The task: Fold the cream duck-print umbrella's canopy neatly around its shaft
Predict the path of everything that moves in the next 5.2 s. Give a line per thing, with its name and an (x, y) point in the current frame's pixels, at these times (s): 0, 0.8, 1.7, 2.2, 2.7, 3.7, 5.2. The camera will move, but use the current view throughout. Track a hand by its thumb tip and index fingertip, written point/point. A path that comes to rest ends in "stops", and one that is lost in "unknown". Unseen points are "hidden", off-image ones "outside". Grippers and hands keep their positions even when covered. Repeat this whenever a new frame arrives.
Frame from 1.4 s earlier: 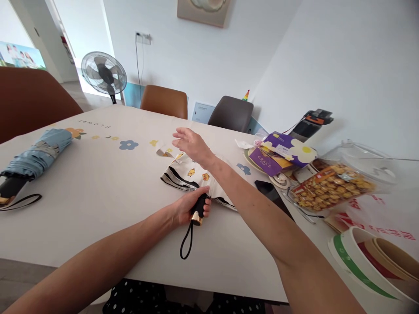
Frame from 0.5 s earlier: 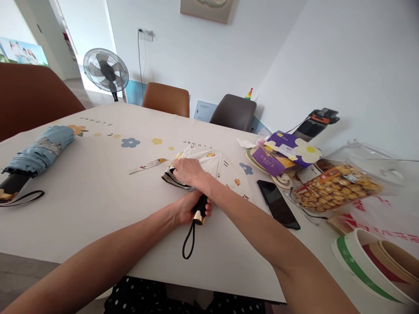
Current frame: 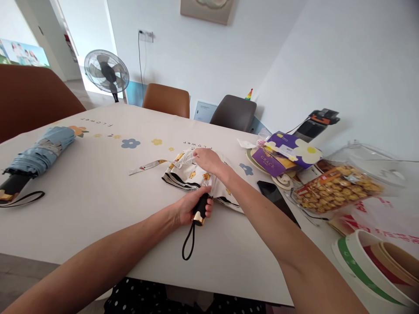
left hand: (212, 186)/(209, 197) (212, 186)/(212, 197) (210, 181)/(212, 197) (209, 182)/(212, 197) (208, 179)/(216, 196) (208, 177)/(218, 195) (216, 194)/(210, 198)
right hand: (197, 157)/(193, 159) (205, 165)/(199, 163) (218, 191)/(209, 189) (219, 190)/(211, 189) (219, 189)/(211, 185) (219, 185)/(212, 182) (236, 170)/(225, 183)

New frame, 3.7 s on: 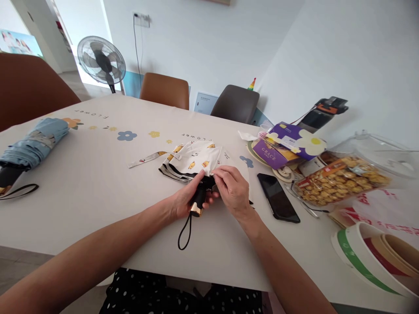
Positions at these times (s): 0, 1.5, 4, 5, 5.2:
left hand: (205, 170)/(215, 187) (213, 186)/(207, 190) (212, 191)/(207, 192) (211, 192)/(206, 193) (213, 196)/(207, 196)
right hand: (216, 177)/(209, 174) (233, 162)/(222, 175) (213, 182)/(208, 178) (230, 162)/(229, 163) (215, 132)/(206, 136)

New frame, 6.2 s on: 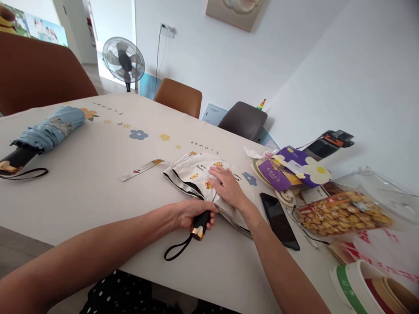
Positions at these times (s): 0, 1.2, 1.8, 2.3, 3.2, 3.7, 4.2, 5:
left hand: (219, 212)/(212, 211) (220, 213)/(213, 211) (220, 213)/(212, 213) (222, 214)/(212, 212) (223, 208)/(215, 210) (221, 203)/(213, 206) stops
right hand: (210, 179)/(205, 172) (248, 194)/(251, 206) (271, 186)/(255, 177) unknown

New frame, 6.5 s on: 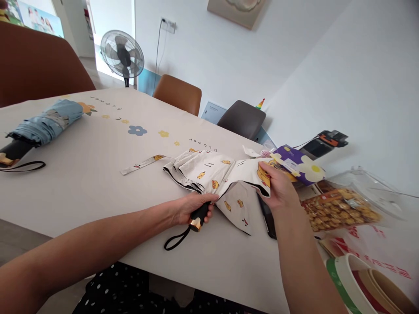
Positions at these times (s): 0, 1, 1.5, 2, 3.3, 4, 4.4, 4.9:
cream duck-print folding umbrella: (210, 181) (204, 179) (206, 178) (208, 178) (211, 179) (204, 177) stops
left hand: (221, 196)/(213, 201) (219, 188)/(212, 200) (215, 185)/(211, 198) (213, 185)/(211, 198) (214, 186)/(213, 198) (212, 189)/(212, 196) stops
right hand: (258, 164)/(256, 163) (204, 150)/(200, 151) (251, 172)/(256, 170) (245, 191)/(248, 196) (230, 185)/(226, 184) (201, 168)/(195, 170) (214, 153)/(211, 152) (217, 183)/(216, 186)

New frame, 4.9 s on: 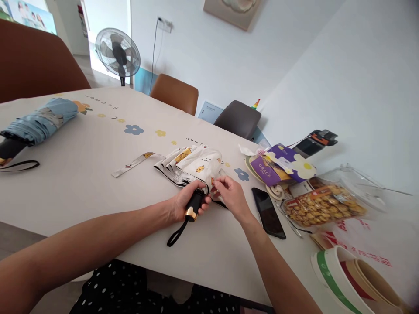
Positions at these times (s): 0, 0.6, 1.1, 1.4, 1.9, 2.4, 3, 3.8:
cream duck-print folding umbrella: (200, 174) (201, 170) (203, 170) (204, 172) (237, 168) (235, 165) (239, 166) (232, 162)
left hand: (207, 186)/(208, 194) (206, 183)/(207, 187) (209, 184)/(211, 190) (219, 197)/(212, 209) (226, 213)/(223, 212) (207, 171)/(204, 168) unknown
right hand: (213, 181)/(213, 184) (205, 193)/(204, 193) (213, 179)/(211, 193) (207, 179)/(199, 189) (233, 179)/(237, 185) (223, 184)/(226, 191) (217, 187)/(219, 192) (211, 192)/(210, 194)

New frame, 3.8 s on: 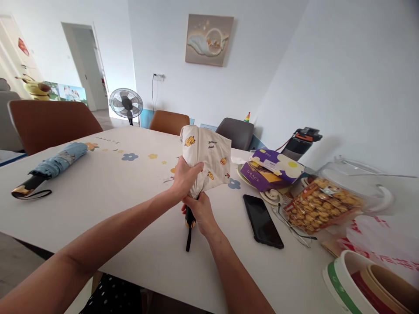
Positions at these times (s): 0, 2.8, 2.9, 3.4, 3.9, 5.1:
cream duck-print folding umbrella: (200, 169) (205, 173) (211, 171) (204, 173) stops
left hand: (202, 165)/(193, 161) (196, 163)/(200, 165) (192, 163)/(197, 167) (184, 173)/(185, 174) (180, 173)/(184, 176) (184, 181)/(183, 186)
right hand: (183, 198)/(184, 201) (192, 190)/(200, 201) (196, 188)/(203, 197) (197, 184)/(200, 194) (208, 177)/(203, 191) (196, 184)/(197, 196)

